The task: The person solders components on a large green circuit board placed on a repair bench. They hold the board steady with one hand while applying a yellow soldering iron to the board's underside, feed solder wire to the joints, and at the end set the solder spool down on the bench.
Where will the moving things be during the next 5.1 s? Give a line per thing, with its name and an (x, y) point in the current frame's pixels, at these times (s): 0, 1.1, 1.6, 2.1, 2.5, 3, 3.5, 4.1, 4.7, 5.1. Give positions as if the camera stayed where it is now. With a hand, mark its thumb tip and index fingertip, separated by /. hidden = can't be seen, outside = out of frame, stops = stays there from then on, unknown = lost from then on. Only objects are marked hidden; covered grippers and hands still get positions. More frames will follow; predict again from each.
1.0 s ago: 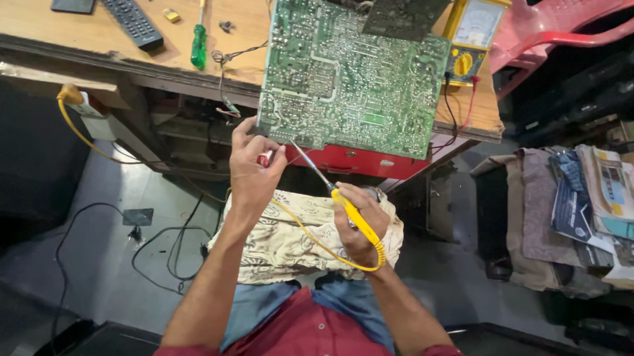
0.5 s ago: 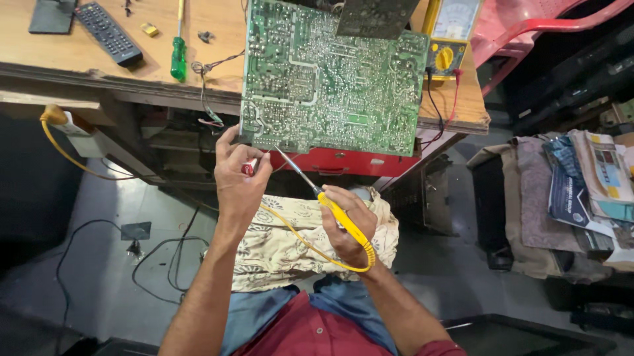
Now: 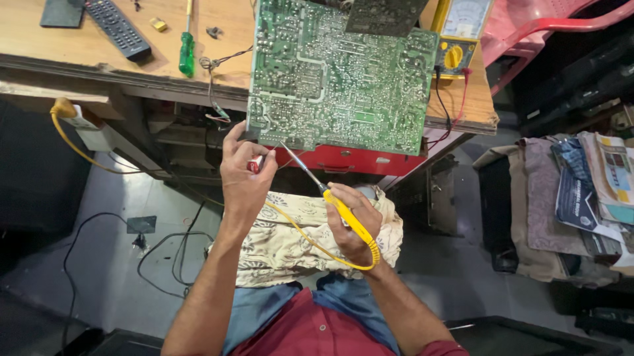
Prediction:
small red solder wire spool: (255, 165) (249, 166) (250, 166) (254, 164) (256, 164) (254, 166) (253, 167) (252, 165) (250, 165) (219, 167)
left hand: (272, 154)/(266, 154) (266, 155)/(261, 156) (266, 154)/(261, 155) (272, 153)/(265, 153) (273, 152)/(267, 152) (272, 154)/(265, 155) (269, 155)/(263, 156) (269, 153)/(264, 154) (267, 154)/(262, 155) (236, 152)/(230, 156)

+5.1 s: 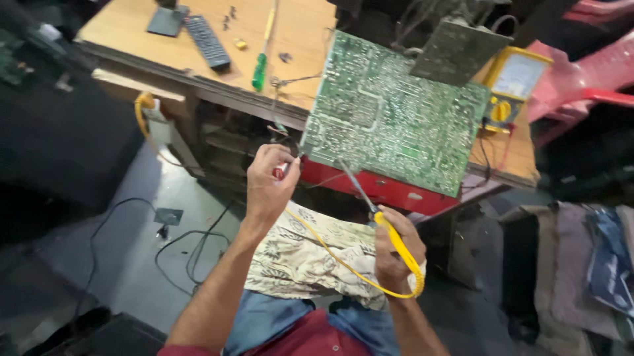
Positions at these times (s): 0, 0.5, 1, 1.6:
yellow soldering iron: (387, 227) (372, 231) (343, 207) (263, 155)
small red solder wire spool: (279, 173) hidden hidden (169, 47)
left hand: (296, 162)/(291, 165) (214, 74)/(203, 53) (193, 24)/(160, 3) (188, 49)/(162, 17)
right hand: (381, 226)/(385, 214) (364, 229)/(368, 218) (331, 212)/(344, 199) (251, 156)/(261, 143)

